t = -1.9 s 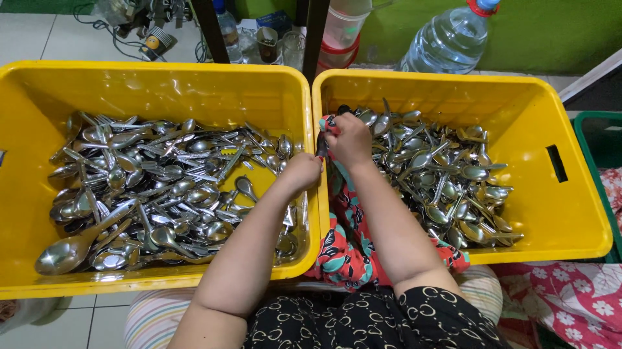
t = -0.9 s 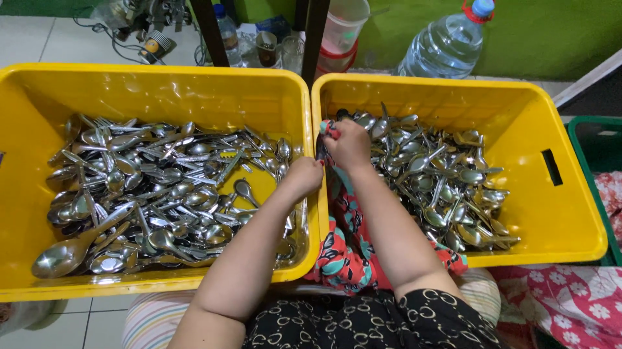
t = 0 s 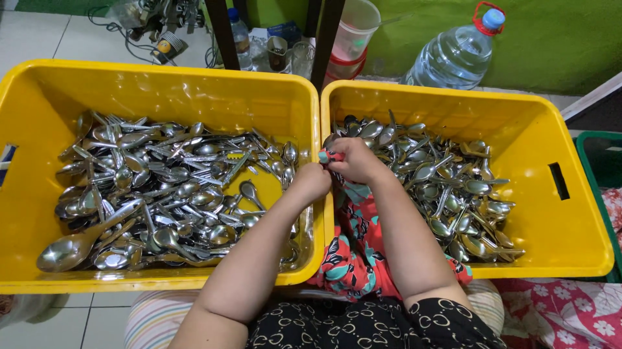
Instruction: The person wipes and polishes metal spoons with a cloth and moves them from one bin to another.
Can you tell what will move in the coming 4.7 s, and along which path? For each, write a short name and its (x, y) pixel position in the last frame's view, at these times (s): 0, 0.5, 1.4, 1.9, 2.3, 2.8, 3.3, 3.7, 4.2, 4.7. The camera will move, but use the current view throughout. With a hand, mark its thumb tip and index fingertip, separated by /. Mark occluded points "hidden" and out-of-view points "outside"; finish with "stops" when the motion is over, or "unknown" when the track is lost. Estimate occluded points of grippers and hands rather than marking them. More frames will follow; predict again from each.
right hand: (330, 165)/(328, 157) (328, 155)/(330, 152) (337, 144)/(343, 139) (338, 146)/(343, 142) (327, 157)/(328, 154) (328, 158)/(330, 160) (336, 148)/(340, 145) (339, 144)/(345, 137) (334, 148)/(337, 147) (326, 151)/(329, 145)

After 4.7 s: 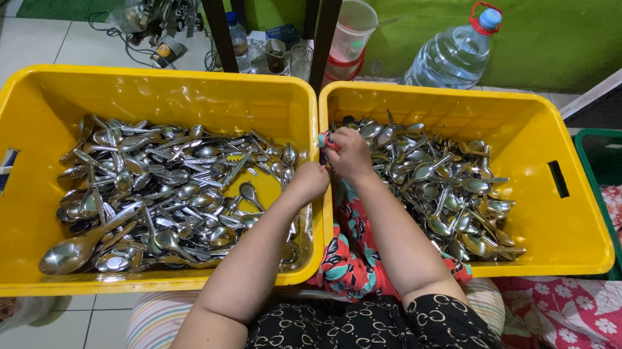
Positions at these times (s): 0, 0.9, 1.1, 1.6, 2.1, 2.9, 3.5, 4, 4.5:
red floral cloth: (359, 239) (366, 209) (366, 208) (365, 222) stops
metal spoon: (324, 159) (335, 146) (342, 152) (340, 167) (342, 159) stops
left hand: (325, 167)/(320, 177) (331, 158)/(335, 169) (337, 163)/(337, 174) (343, 174)/(340, 181) (341, 170)/(337, 178) stops
right hand: (325, 151)/(328, 146) (396, 120)/(389, 112) (388, 119)/(381, 113) (349, 158)/(356, 130) (357, 145)/(358, 130) (348, 146)/(356, 122) (354, 136)/(355, 126) (358, 134)/(357, 129) (357, 132)/(360, 131)

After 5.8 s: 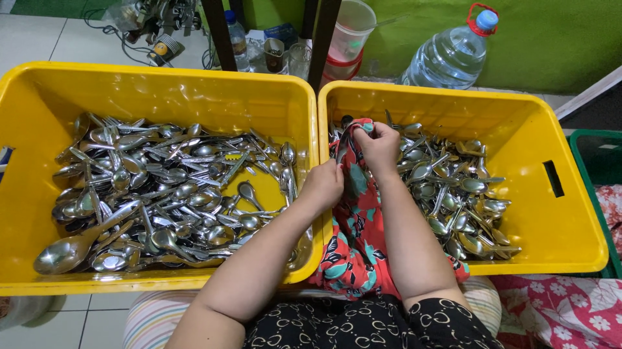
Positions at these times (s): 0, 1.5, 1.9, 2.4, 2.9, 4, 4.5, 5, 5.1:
red floral cloth: (360, 219) (359, 220) (369, 203) (362, 217) (356, 217) (364, 218) stops
left hand: (341, 165)/(336, 172) (338, 157)/(340, 173) (344, 157)/(340, 180) (345, 166)/(342, 182) (332, 151)/(324, 174) (347, 162)/(350, 180) (346, 164)/(349, 181) (342, 161)/(344, 177) (345, 164)/(339, 181)
right hand: (357, 129)/(359, 133) (346, 133)/(345, 121) (408, 115)/(380, 101) (355, 132)/(355, 123) (346, 133)/(338, 128) (364, 128)/(359, 128) (363, 134)/(362, 134) (348, 143)/(348, 131) (359, 137)/(359, 136)

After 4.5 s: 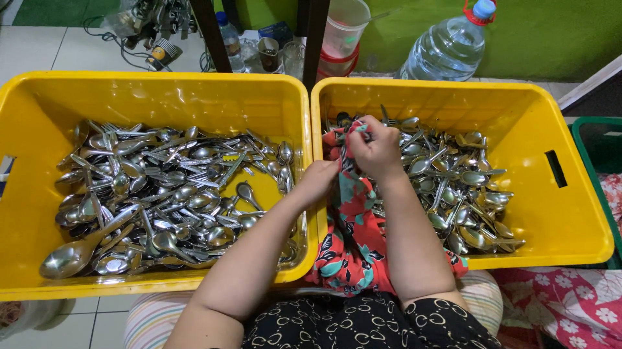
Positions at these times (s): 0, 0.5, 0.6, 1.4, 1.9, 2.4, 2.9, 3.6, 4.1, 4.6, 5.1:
red floral cloth: (358, 219) (356, 217) (357, 216) (354, 215) (356, 216) (348, 211) (347, 214) (362, 204) (363, 211) (361, 206) (353, 214)
metal spoon: (343, 155) hidden hidden hidden hidden hidden (310, 137) (324, 146) (333, 152) (318, 142) (325, 141)
left hand: (340, 162)/(344, 179) (335, 159)/(339, 175) (339, 162)/(334, 179) (327, 165)/(322, 167) (325, 153)/(319, 160) (319, 153)/(320, 159) (306, 147)/(312, 154) (352, 183)/(348, 155) (338, 163)/(323, 137) (295, 137)/(296, 138) (329, 158)/(331, 154)
right hand: (354, 131)/(353, 131) (338, 141)/(338, 129) (350, 135)/(350, 133) (329, 149)/(336, 125) (347, 140)/(342, 131) (360, 135)/(348, 130) (350, 128)/(333, 127) (382, 113)/(360, 112) (359, 133)/(352, 134) (368, 125)/(357, 128) (333, 144)/(332, 117)

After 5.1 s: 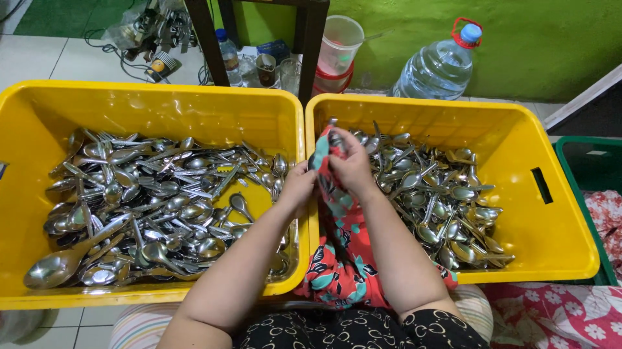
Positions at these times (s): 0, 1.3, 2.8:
metal spoon: (319, 153) (324, 143) (304, 135)
left hand: (322, 170)/(325, 166) (317, 164)/(314, 169) (302, 151)/(302, 160)
right hand: (327, 157)/(326, 130) (325, 158)/(318, 154) (312, 170)/(304, 153)

